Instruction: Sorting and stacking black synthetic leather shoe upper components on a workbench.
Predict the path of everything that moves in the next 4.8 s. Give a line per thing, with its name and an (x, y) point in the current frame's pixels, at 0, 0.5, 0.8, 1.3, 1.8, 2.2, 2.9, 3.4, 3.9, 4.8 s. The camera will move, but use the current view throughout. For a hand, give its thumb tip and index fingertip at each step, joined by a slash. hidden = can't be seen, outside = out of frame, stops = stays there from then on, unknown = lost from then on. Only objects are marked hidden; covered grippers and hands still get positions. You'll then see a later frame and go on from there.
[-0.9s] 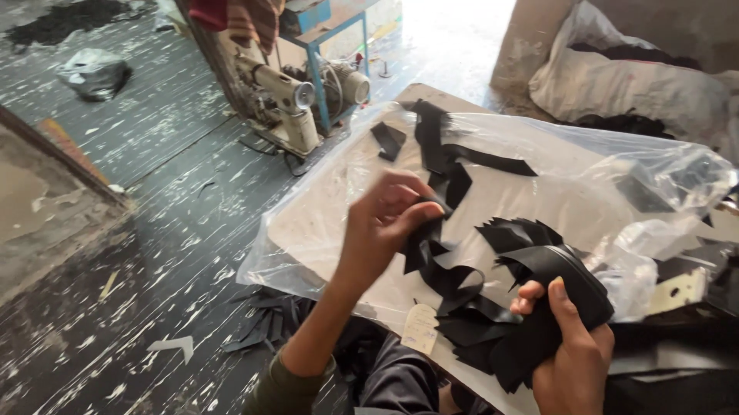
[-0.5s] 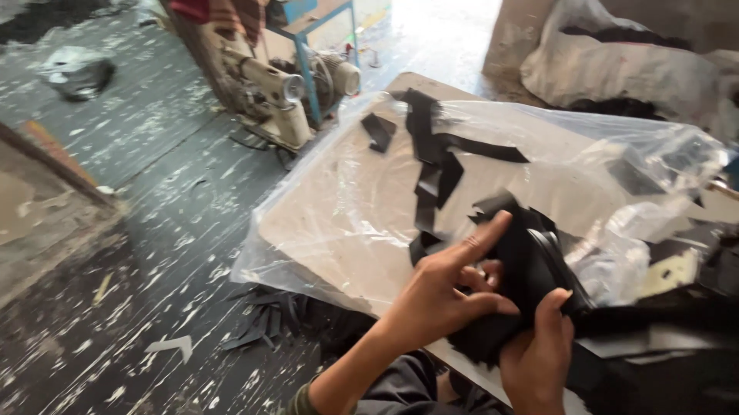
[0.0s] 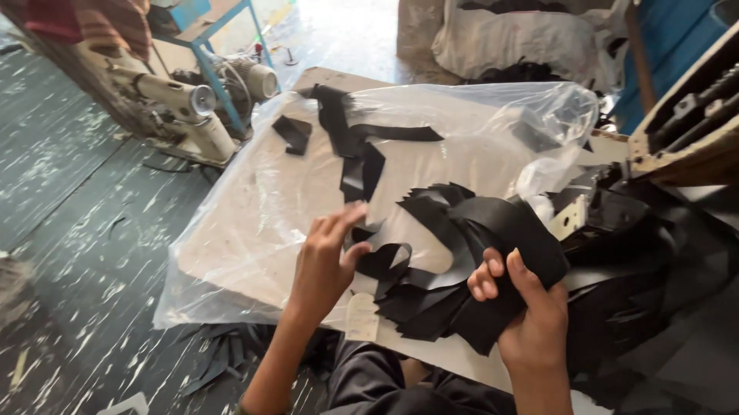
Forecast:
stack of black leather strips: (491, 254) (483, 262) (466, 253) (505, 245) (496, 236) (472, 245) (445, 240) (431, 260) (444, 253) (434, 253)
curled black leather strip: (385, 261) (383, 263) (426, 253) hidden hidden hidden hidden hidden hidden hidden
black leather strip: (335, 115) (335, 115) (335, 115) (335, 115) (332, 113) (340, 192) (368, 246) (381, 240) (392, 254) (411, 252)
left hand: (366, 248)/(365, 209) (382, 248)/(382, 237) (435, 322)/(441, 236) (343, 116)/(318, 124) (340, 129)/(326, 128) (336, 210)/(333, 207) (393, 288)/(398, 262) (397, 270)/(382, 273) (392, 291)/(387, 215) (418, 293)/(401, 212)
right hand: (515, 260)/(507, 261) (488, 256)/(482, 257) (438, 284)/(436, 281) (508, 260)/(497, 256) (496, 256)/(484, 256) (472, 257)/(463, 260) (426, 256)/(414, 267) (437, 251)/(409, 270) (449, 249)/(429, 251) (448, 255)/(410, 260)

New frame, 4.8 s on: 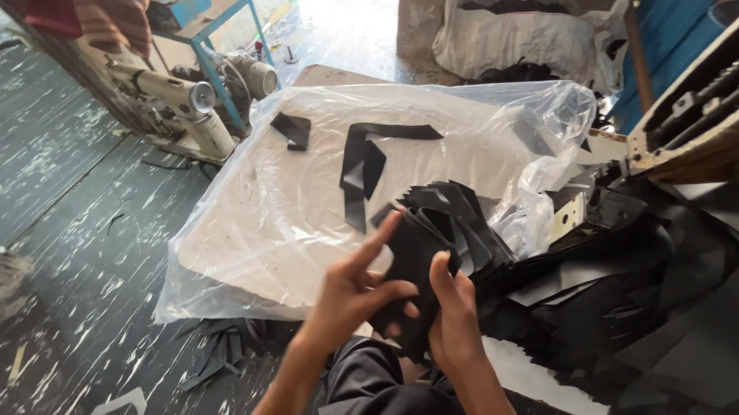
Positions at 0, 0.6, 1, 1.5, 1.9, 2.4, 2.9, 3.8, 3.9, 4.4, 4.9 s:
stack of black leather strips: (427, 254) (489, 246) (480, 247) (442, 243) (440, 246) (470, 233) (461, 225) (481, 249) (485, 244) (460, 251) (441, 259)
long angled black leather strip: (360, 136) (360, 136) (362, 154) (375, 178) (416, 207) hidden hidden hidden hidden hidden hidden
folded black leather strip: (292, 130) (292, 130) (292, 130) (292, 130) (292, 130) (292, 130) (305, 133) (318, 158) (317, 154) (406, 242) (396, 266)
left hand: (411, 295)/(395, 212) (359, 159)/(341, 157) (361, 152)/(350, 160) (390, 192)/(378, 181) (411, 217)/(415, 198) (304, 137)/(306, 133) (291, 122)/(294, 120) (305, 170)/(300, 145) (297, 158)/(302, 150) (419, 237)/(428, 226) (399, 260)/(403, 252)
right hand: (442, 256)/(403, 260) (486, 265)/(467, 255) (472, 259)/(451, 253) (426, 256)/(400, 256) (427, 254)/(396, 248) (475, 232)/(463, 238) (469, 226)/(454, 229) (493, 251)/(477, 253) (496, 252)/(480, 254) (447, 269)/(444, 248) (415, 327)/(417, 286)

